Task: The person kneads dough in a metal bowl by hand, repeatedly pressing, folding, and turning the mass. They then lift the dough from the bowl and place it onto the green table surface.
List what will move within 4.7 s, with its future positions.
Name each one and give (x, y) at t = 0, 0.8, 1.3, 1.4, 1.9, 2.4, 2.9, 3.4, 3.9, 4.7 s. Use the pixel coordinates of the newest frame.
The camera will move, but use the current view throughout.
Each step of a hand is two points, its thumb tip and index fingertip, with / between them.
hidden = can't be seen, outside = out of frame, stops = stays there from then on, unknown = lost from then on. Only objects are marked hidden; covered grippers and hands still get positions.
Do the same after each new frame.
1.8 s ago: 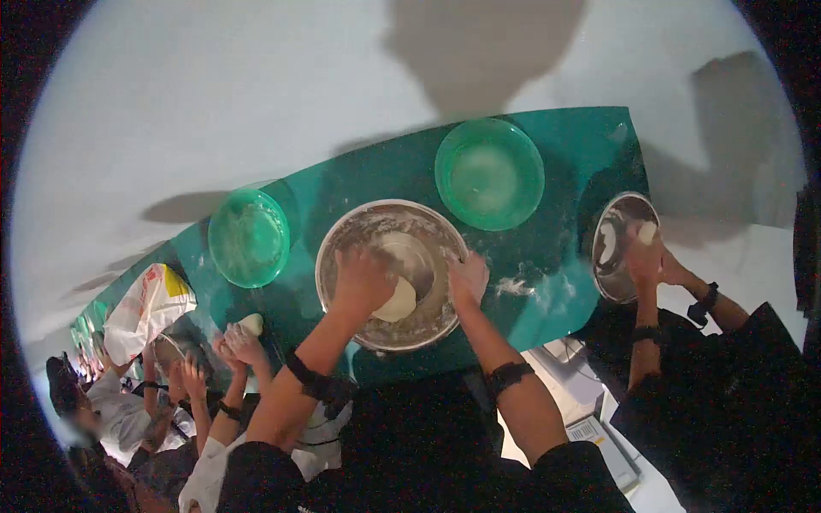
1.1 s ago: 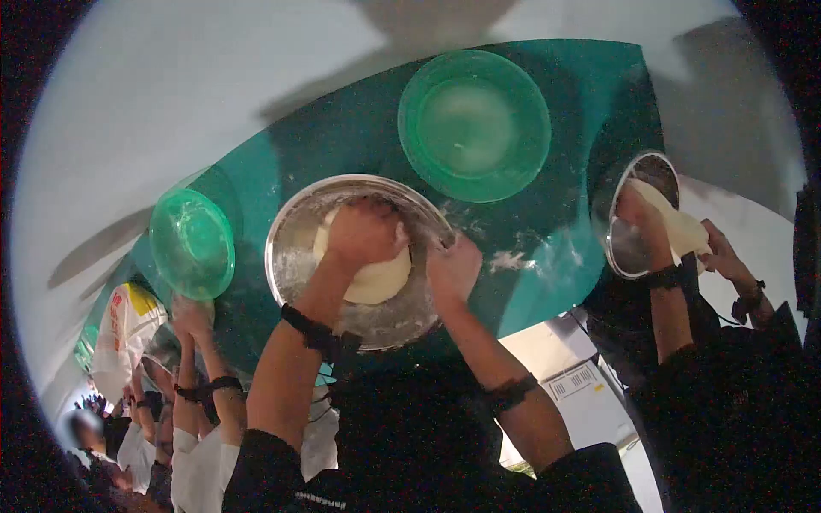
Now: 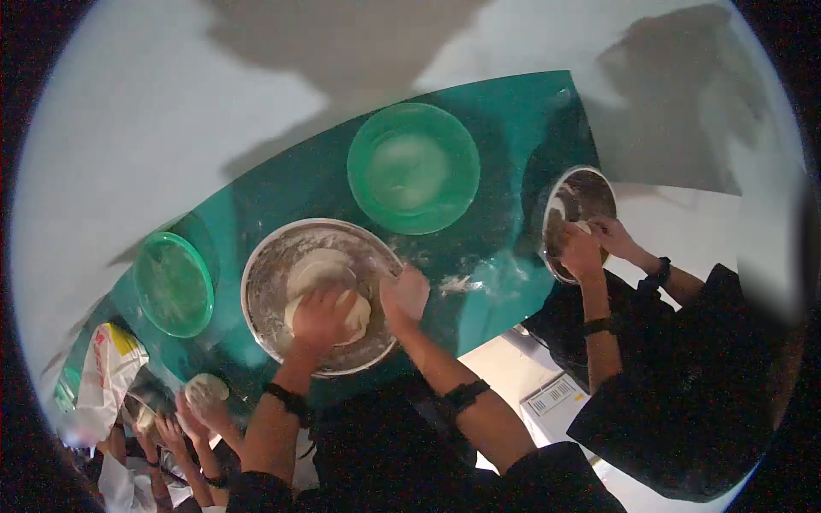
large metal mixing bowl: (326, 298) (325, 298) (327, 299) (326, 300) (324, 300) (323, 299) (324, 301) (322, 301) (319, 309) (313, 335)
pale dough ball: (328, 315) (315, 375) (322, 327) (319, 322) (323, 314) (318, 347) (314, 313) (314, 310) (328, 334) (336, 359)
left hand: (352, 325)/(353, 295) (361, 367)/(344, 344) (360, 337)/(352, 309) (353, 329)/(347, 303) (350, 296)/(343, 286) (346, 343)/(334, 334) (364, 327)/(361, 311) (354, 293)/(348, 293) (281, 298)/(293, 297) (343, 334)/(340, 319)
right hand: (380, 272)/(397, 276) (380, 275)/(405, 269) (380, 277)/(405, 274) (378, 274)/(406, 275) (376, 272)/(401, 271) (375, 272)/(399, 262) (375, 270)/(400, 267) (378, 274)/(400, 268) (371, 279)/(389, 269) (352, 292)/(360, 280)

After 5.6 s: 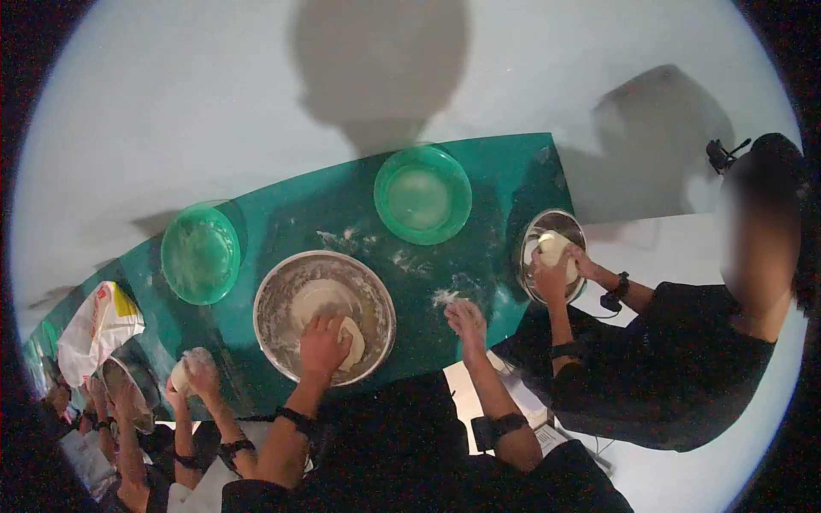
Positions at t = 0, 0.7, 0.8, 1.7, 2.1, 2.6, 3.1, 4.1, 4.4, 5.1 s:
large metal mixing bowl: (325, 318) (325, 318) (325, 318) (325, 318) (321, 333) (342, 292) (342, 305) stops
pale dough ball: (340, 342) (335, 344) (336, 344) (335, 343) (344, 349) (344, 303) (344, 318) (337, 321) (343, 320) (339, 329)
left hand: (345, 334)/(341, 316) (345, 334)/(337, 318) (345, 333)/(339, 317) (341, 329)/(332, 312) (347, 349)/(330, 322) (339, 315)/(344, 288) (338, 306)/(342, 286) (372, 306)/(367, 293) (384, 337)/(385, 321) (325, 325)/(314, 309)
right hand: (456, 302)/(456, 299) (404, 365)/(416, 343) (425, 339)/(437, 314) (463, 273)/(475, 255) (369, 315)/(379, 303) (393, 290)/(408, 285) (385, 282)/(397, 269) (389, 281)/(401, 277) stops

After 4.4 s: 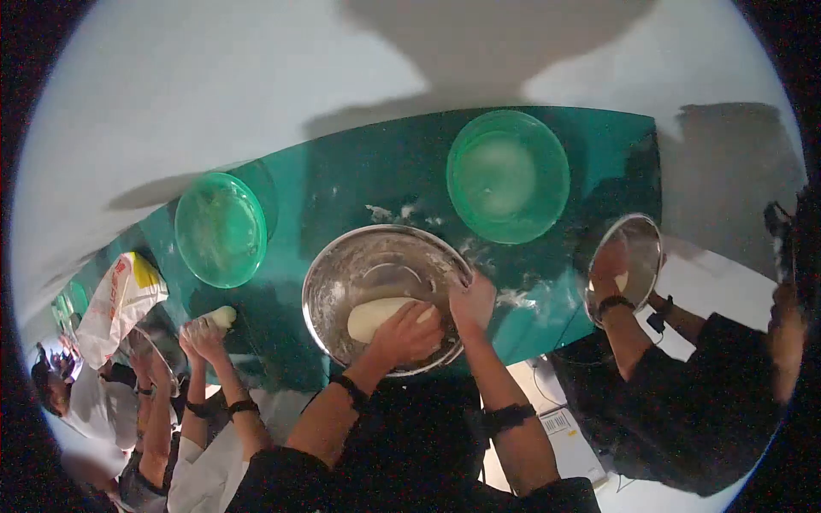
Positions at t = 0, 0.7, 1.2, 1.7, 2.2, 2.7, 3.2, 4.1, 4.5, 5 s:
pale dough ball: (390, 321) (384, 341) (390, 325) (391, 337) (399, 322) (396, 320) (412, 351) (415, 322) (409, 326) (409, 331)
left hand: (434, 346)/(439, 328) (367, 334)/(355, 314) (386, 289)/(381, 274) (421, 344)/(414, 331) (404, 329)/(414, 306) (370, 291)/(365, 281) (428, 341)/(424, 321) (418, 296)/(413, 282) (388, 305)/(381, 293) (401, 310)/(399, 301)

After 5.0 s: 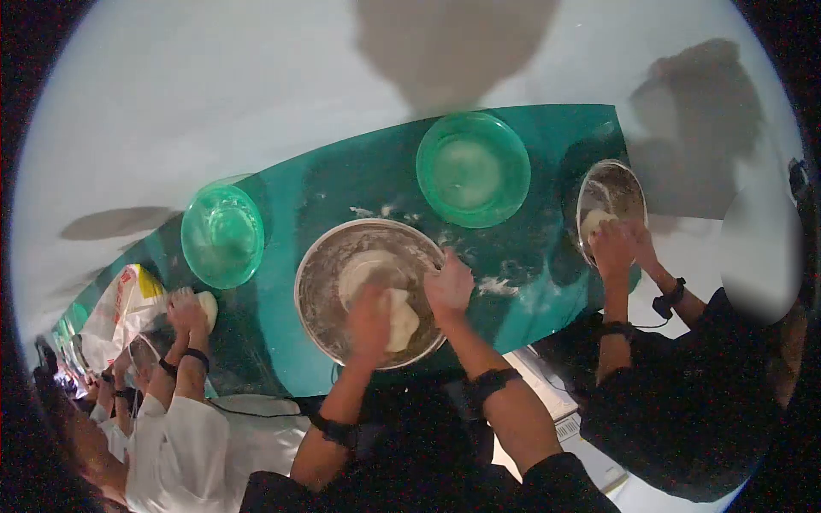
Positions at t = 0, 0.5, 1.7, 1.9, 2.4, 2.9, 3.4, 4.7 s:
large metal mixing bowl: (373, 294) (371, 295) (375, 281) (372, 279) (380, 282) stops
pale dough ball: (394, 319) (363, 324) (361, 309) (357, 298) (365, 291) (393, 323) (382, 290) (394, 306)
left hand: (384, 298)/(383, 291) (359, 310)/(352, 294) (318, 282)/(315, 282) (315, 284)/(313, 284) (319, 295)/(316, 289) (326, 305)/(319, 294) (324, 300)/(318, 295) (323, 301)/(313, 298)
right hand: (429, 267)/(446, 253) (372, 322)/(375, 300) (337, 312)/(344, 308) (328, 307)/(331, 299) (331, 286)/(341, 288) (368, 305)/(380, 288) (358, 305)/(354, 290) (375, 320)/(373, 303)

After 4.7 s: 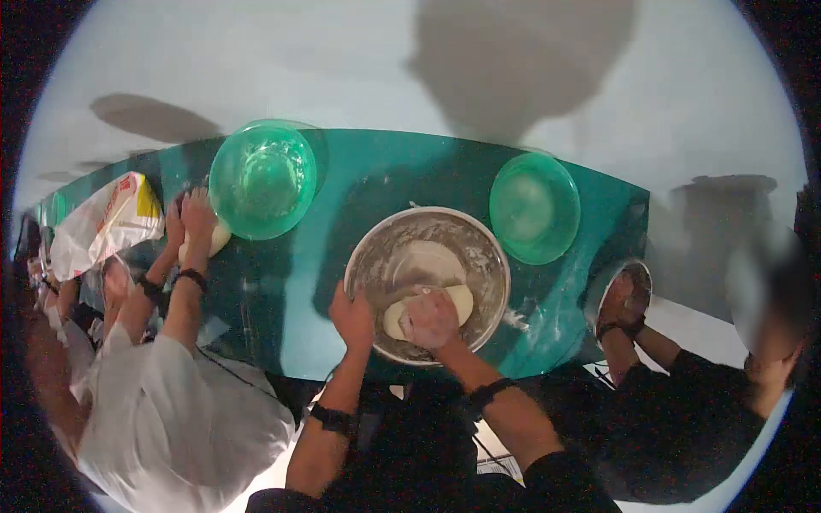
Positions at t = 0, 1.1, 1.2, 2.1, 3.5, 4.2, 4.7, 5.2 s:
pale dough ball: (428, 312) (433, 327) (433, 330) (414, 276) (413, 269) (410, 286) (400, 295) (414, 269)
left hand: (357, 285)/(345, 279) (361, 288)/(352, 279) (360, 288)/(351, 280) (362, 278)/(354, 281) (361, 282)/(355, 286) (366, 288)/(359, 289) (365, 290)/(360, 293) (367, 286)/(356, 286)
right hand: (405, 320)/(408, 303) (414, 318)/(426, 314) (413, 325)/(423, 314) (384, 246)/(391, 243) (369, 272)/(373, 260) (420, 259)/(430, 261) (386, 294)/(390, 284) (404, 234)/(409, 226)

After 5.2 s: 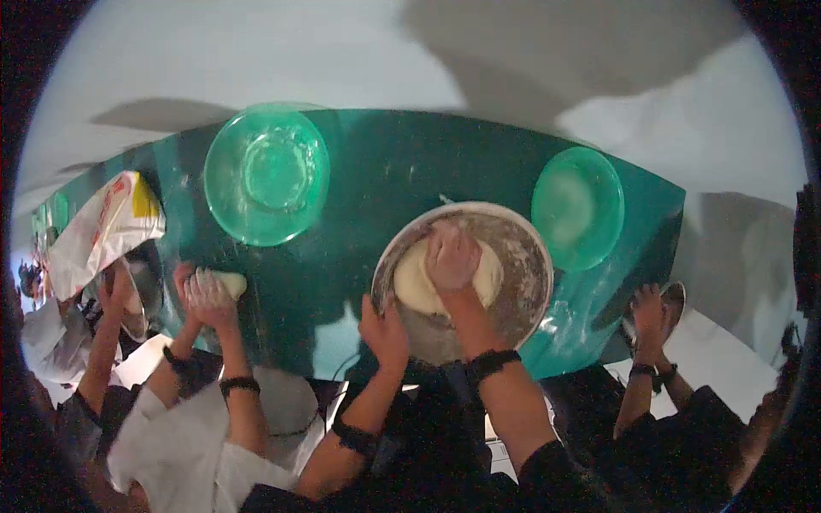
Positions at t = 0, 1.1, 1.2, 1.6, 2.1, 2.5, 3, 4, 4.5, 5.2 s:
large metal mixing bowl: (462, 283) (460, 288) (460, 285) (466, 282) (485, 312) (485, 310) (484, 305) (487, 309) (487, 301) (477, 301)
pale dough ball: (444, 276) (438, 287) (440, 281) (449, 288) (462, 306) (455, 320) (451, 306) (457, 334) (455, 298) (459, 299)
left hand: (391, 295)/(378, 293) (387, 297)/(378, 300) (387, 293)/(381, 298) (400, 313)/(390, 313) (422, 292)/(411, 275) (421, 291)/(416, 278) (419, 292)/(414, 282) (420, 296)/(410, 279) (419, 293)/(410, 278) (413, 328)/(402, 321)
right hand: (433, 235)/(439, 226) (421, 259)/(426, 251) (429, 229)/(435, 224) (433, 227)/(439, 230) (502, 276)/(501, 267) (488, 300)/(478, 289) (460, 268)/(466, 258) (466, 311)/(475, 305) (444, 286)/(451, 275) (506, 276)/(512, 273)

